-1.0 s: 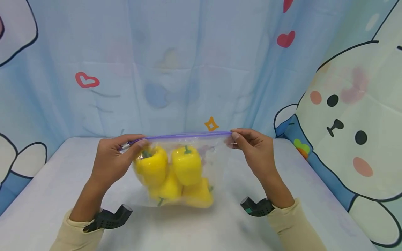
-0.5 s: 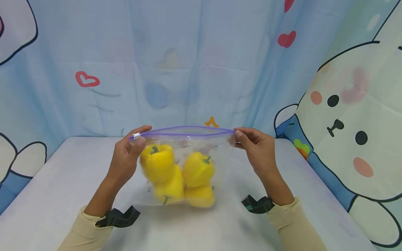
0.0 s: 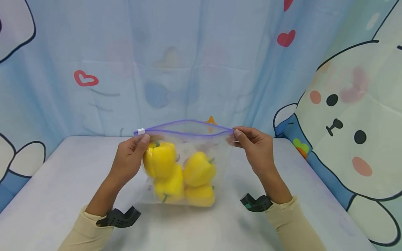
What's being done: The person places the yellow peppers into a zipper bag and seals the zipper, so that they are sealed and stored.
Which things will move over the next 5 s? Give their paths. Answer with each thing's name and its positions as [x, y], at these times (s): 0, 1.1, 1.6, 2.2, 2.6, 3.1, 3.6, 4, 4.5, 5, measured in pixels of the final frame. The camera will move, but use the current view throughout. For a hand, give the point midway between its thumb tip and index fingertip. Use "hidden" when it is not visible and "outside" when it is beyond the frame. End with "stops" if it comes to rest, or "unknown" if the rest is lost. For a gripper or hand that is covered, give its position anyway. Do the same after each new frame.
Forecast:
left hand: [164, 140] [156, 136] [159, 142] [163, 141] [162, 141] [162, 141] [158, 138] [159, 139] [157, 137] [155, 135]
right hand: [245, 132] [251, 125] [240, 126] [182, 124] [160, 126] [157, 131] [157, 131] [159, 133] [171, 133] [186, 134]

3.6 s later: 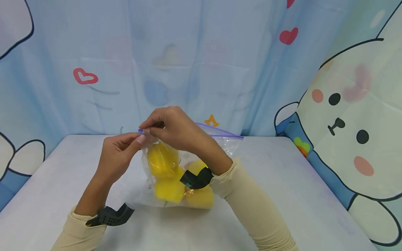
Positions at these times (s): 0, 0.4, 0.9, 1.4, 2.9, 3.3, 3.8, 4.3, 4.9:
left hand: [158, 138] [160, 138] [157, 136] [156, 135] [151, 130] [160, 131] [177, 147] [172, 146] [171, 155]
right hand: [158, 131] [160, 132] [172, 132] [187, 133] [240, 127] [238, 124] [232, 125] [216, 146] [211, 155]

